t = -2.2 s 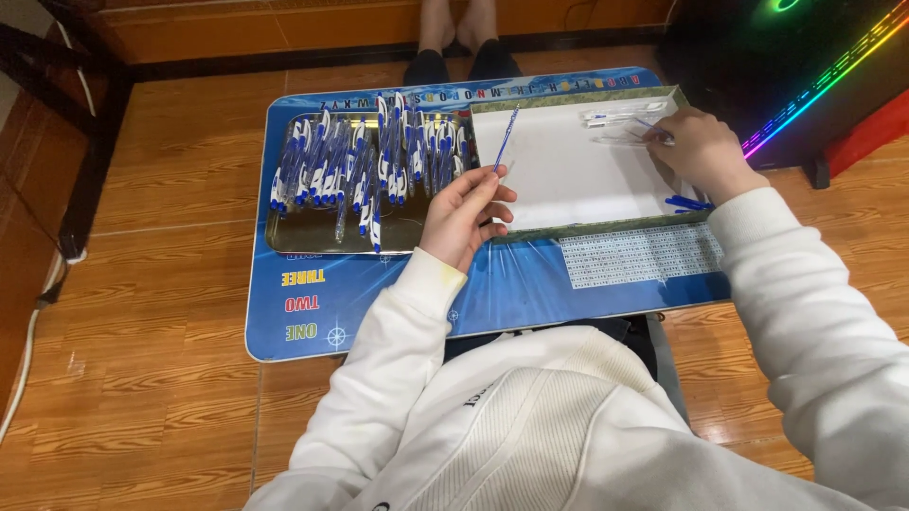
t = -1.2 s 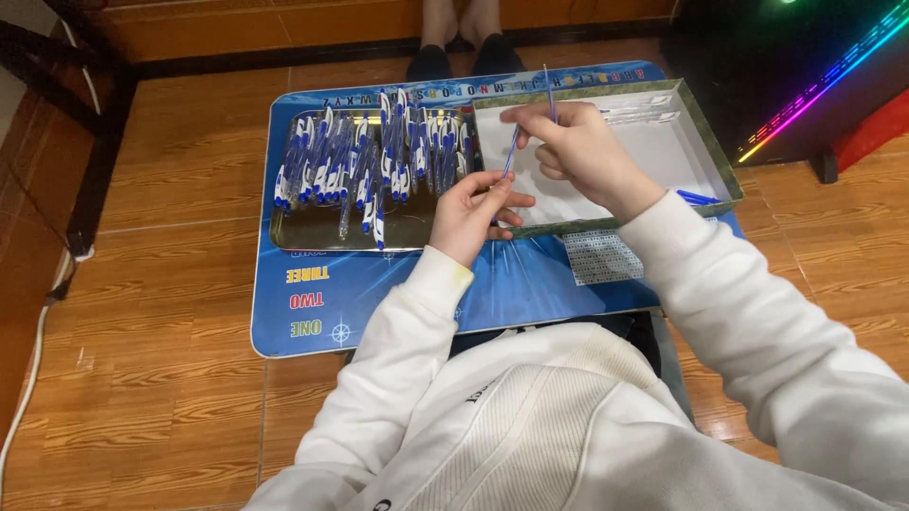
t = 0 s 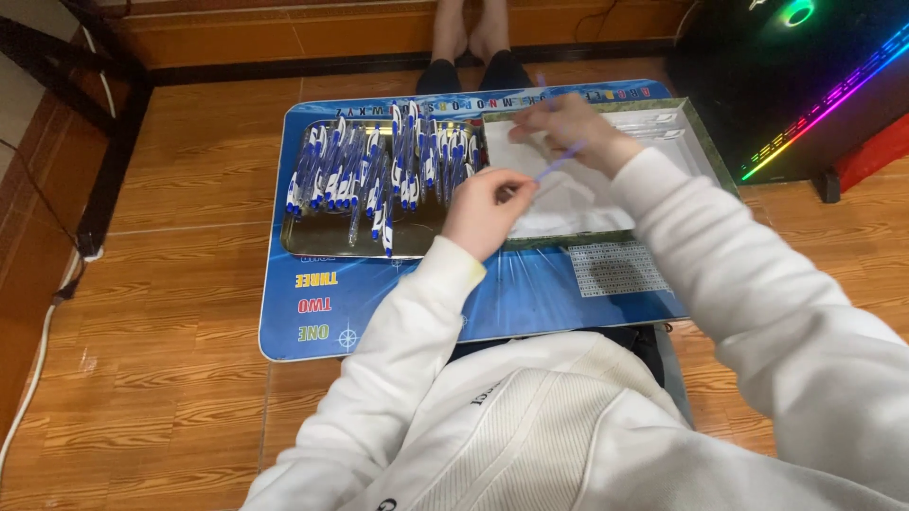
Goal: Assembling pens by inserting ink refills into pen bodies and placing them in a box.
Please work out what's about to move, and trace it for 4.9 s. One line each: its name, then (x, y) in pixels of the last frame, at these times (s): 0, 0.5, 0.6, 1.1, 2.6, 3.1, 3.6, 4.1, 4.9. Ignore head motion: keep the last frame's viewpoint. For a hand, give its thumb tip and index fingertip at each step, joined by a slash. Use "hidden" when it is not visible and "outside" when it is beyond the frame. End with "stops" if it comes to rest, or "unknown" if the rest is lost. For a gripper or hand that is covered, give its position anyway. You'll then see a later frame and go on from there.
thin blue ink refill: (543, 88) (567, 177) (568, 187) (562, 199) (568, 167) (564, 127) (575, 121) (561, 151) (583, 121)
thin blue ink refill: (554, 163) (562, 217) (562, 223) hidden hidden hidden hidden hidden hidden
clear pen body with white clip: hidden hidden hidden hidden (322, 171) (313, 153) (502, 156) (501, 143) (523, 140)
blue pen plunger: hidden hidden hidden hidden hidden (310, 148) (456, 108) (463, 118) (512, 85)
left hand: (530, 190)/(531, 187) (544, 208)/(530, 221) (548, 214)/(530, 233) (554, 225)/(533, 245) (359, 206)/(350, 190) (319, 148)/(311, 147) (467, 102)/(462, 117) (484, 101)/(466, 124) (521, 130)/(509, 113)
right hand: (529, 122)/(515, 121) (567, 213)/(564, 207) (567, 224)/(567, 219) (568, 232)/(572, 231) (556, 194)/(553, 193) (557, 148)/(545, 157) (564, 103)/(526, 126) (526, 135)/(504, 134) (568, 110)/(535, 124)

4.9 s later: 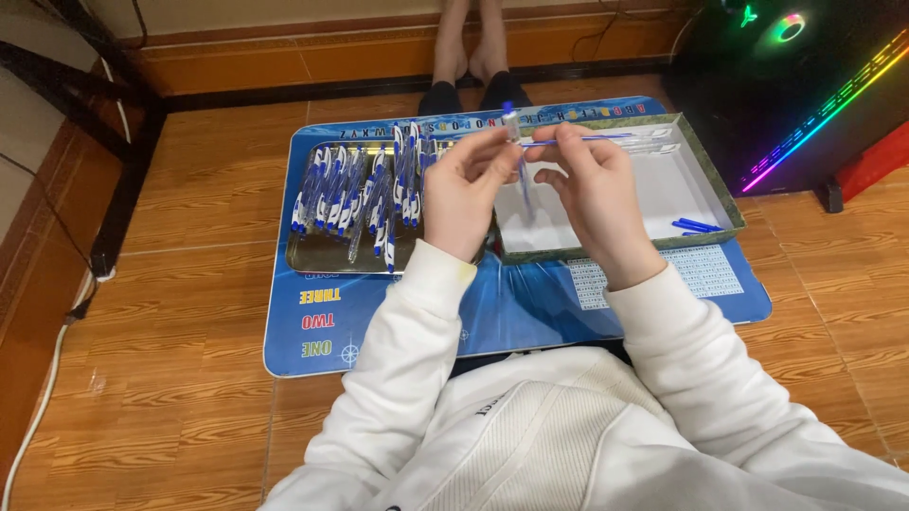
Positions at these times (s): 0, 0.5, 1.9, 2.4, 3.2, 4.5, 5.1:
thin blue ink refill: (575, 141) (568, 147) (687, 201) (692, 208) (688, 204) (592, 164) (755, 79)
clear pen body with white clip: (518, 159) (524, 164) (496, 194) (495, 201) (493, 197) (547, 162) (708, 82)
blue pen plunger: (507, 108) (537, 115) (685, 219) (688, 223) (685, 218) (697, 218) (697, 218)
thin blue ink refill: hidden hidden hidden hidden hidden (496, 202) (514, 168)
left hand: (517, 150)/(505, 134) (529, 160)/(523, 138) (503, 181)/(506, 165) (505, 185)/(505, 169) (505, 188)/(503, 169) (495, 204)/(495, 206) (486, 205)/(497, 200)
right hand: (560, 130)/(530, 144) (573, 124)/(542, 142) (680, 218)/(679, 210) (692, 228)/(694, 220) (672, 215)/(695, 220) (541, 170)/(527, 162) (699, 93)/(693, 82)

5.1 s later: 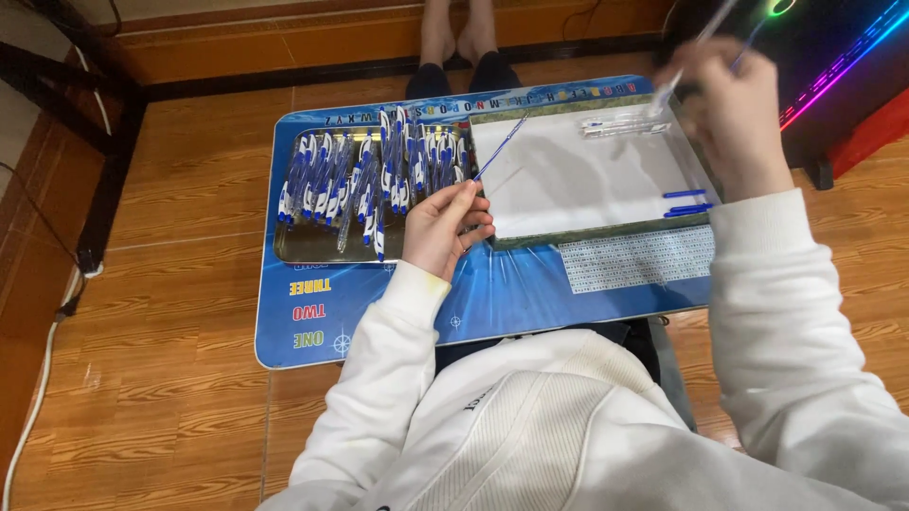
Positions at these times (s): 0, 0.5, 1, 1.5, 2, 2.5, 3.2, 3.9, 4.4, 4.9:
thin blue ink refill: (744, 50) (647, 126) (620, 124) (619, 120) (549, 104) hidden hidden hidden (536, 217) (645, 6)
clear pen body with white clip: (696, 54) (639, 159) (612, 147) (608, 142) (627, 129) stops
thin blue ink refill: (498, 149) (492, 147) (491, 147) (490, 149) (495, 156) (468, 153) (482, 155) (545, 212) (514, 245) (538, 229)
left hand: (470, 189)/(482, 184) (465, 182)/(475, 183) (464, 182)/(473, 183) (465, 183)/(474, 184) (481, 193)/(486, 188) (462, 189)/(467, 188) (470, 191)/(470, 189) (556, 225)/(579, 192) (585, 508)/(698, 475) (495, 230)/(527, 191)
right hand: (687, 66)/(681, 55) (645, 154)/(645, 149) (632, 146)/(630, 138) (630, 138)/(630, 134) (521, 124)/(506, 122) (494, 140)/(495, 150) (499, 122)/(497, 131) (562, 208)/(558, 199) (539, 241)/(532, 239) (639, 69)/(627, 62)

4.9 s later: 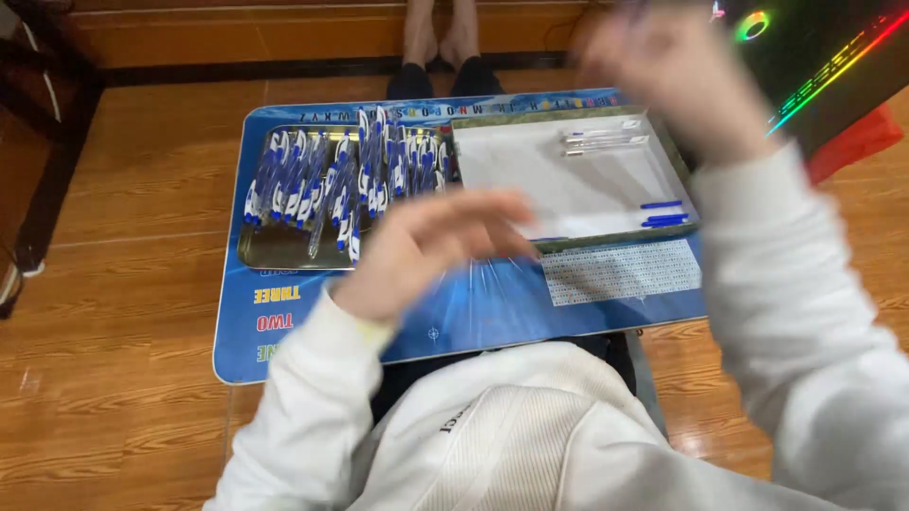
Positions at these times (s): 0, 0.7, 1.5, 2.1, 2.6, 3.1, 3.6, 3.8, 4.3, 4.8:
thin blue ink refill: (635, 17) hidden hidden hidden (559, 159) (546, 111) (530, 154) (520, 163) (528, 165) (530, 169)
clear pen body with white clip: hidden hidden (311, 177) (393, 126) (515, 163) (460, 170) (482, 188) (472, 175) (501, 185) (506, 196)
blue pen plunger: hidden hidden hidden (441, 204) (562, 130) (464, 117) (450, 131) (431, 128) (507, 141) (508, 145)
left hand: (476, 246)/(511, 205) (359, 177)/(351, 158) (363, 214)/(341, 200) (390, 114)/(392, 114) (484, 195)/(475, 187) (458, 152)/(474, 150) (467, 154)/(469, 151) (459, 151)/(455, 145) (513, 183)/(496, 158) (515, 194)/(504, 170)
right hand: (626, 81)/(614, 72) (671, 13)/(661, 21) outside (536, 138)/(508, 148) (539, 154)/(523, 136) (534, 134)/(505, 135) (519, 147)/(497, 148) (514, 154)/(490, 158) (542, 142)/(517, 161) (550, 142)/(525, 169)

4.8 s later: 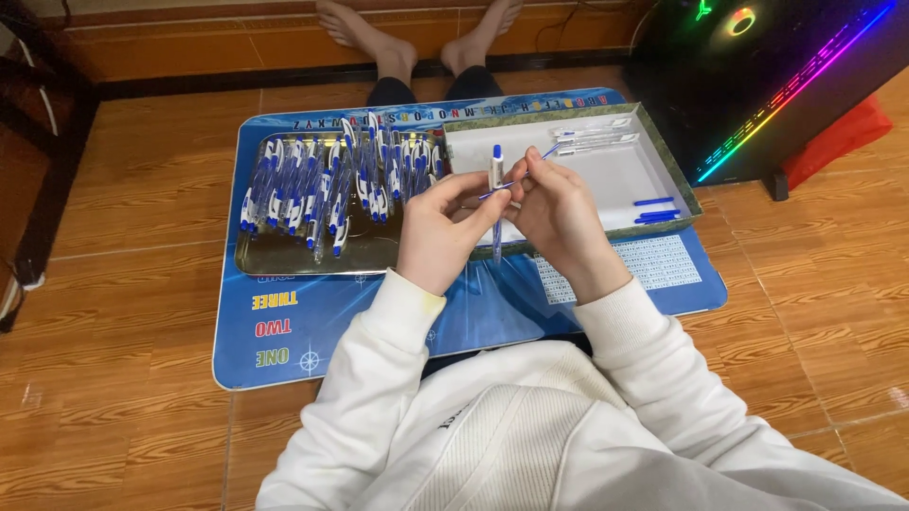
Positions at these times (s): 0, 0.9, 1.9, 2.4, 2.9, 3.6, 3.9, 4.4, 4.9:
thin blue ink refill: (520, 175) (545, 153) (524, 173) (513, 184) (524, 173) (523, 175) (553, 151) (567, 156) (553, 163)
clear pen body with white clip: (497, 202) (479, 188) (458, 184) (458, 190) (474, 188) (482, 197) (488, 192) (498, 205) (481, 202)
blue pen plunger: (497, 152) (502, 153) (453, 140) (419, 143) (445, 146) (472, 155) (502, 160) (530, 167) (516, 195)
left hand: (506, 199)/(494, 176) (495, 195)/(485, 181) (446, 175)/(463, 175) (454, 172)/(442, 163) (478, 184)/(463, 166) (489, 193)/(476, 176) (503, 205)/(486, 189) (504, 210)/(501, 199) (501, 208)/(502, 207)
right hand: (537, 147)/(515, 174) (518, 144)/(503, 141) (522, 161)/(497, 168) (505, 175)/(479, 180) (523, 156)/(493, 170) (540, 147)/(500, 164) (546, 148)/(514, 144) (545, 137)/(520, 144) (533, 148)/(513, 177)

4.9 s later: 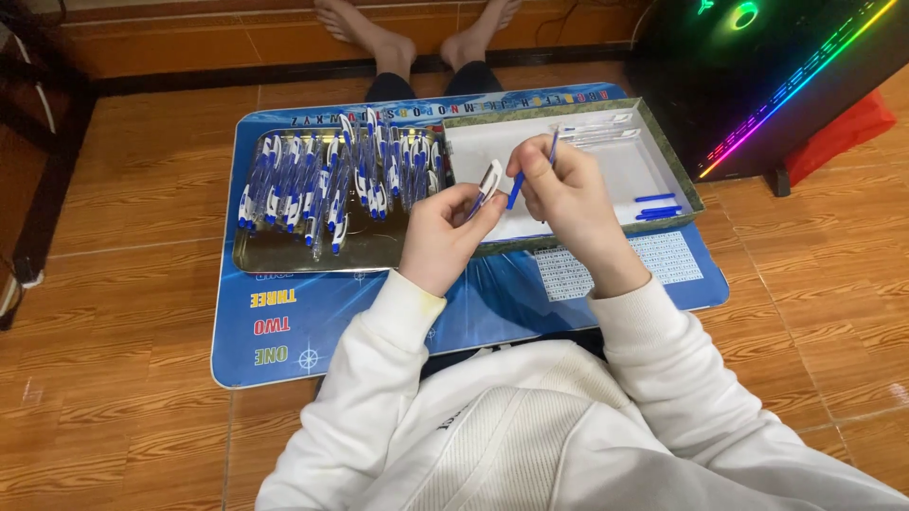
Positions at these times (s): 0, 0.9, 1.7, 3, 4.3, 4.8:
thin blue ink refill: (552, 156) (529, 164) (677, 188) (690, 198) (607, 79) hidden
clear pen body with white clip: (480, 196) (455, 187) (447, 175) (444, 191) (555, 71) (587, 146)
blue pen plunger: (516, 189) (494, 183) (654, 210) (654, 210) hidden (654, 213)
thin blue ink refill: hidden hidden hidden hidden (500, 166) (467, 134)
left hand: (500, 202)/(501, 201) (483, 198)/(489, 213) (470, 178)/(483, 182) (471, 184)/(480, 181) (479, 203)/(493, 197) (450, 193)/(469, 185)
right hand: (533, 141)/(513, 170) (505, 159)/(491, 177) (662, 208)/(655, 202) (671, 211)/(679, 212) (550, 74)/(544, 63) (589, 143)/(593, 132)

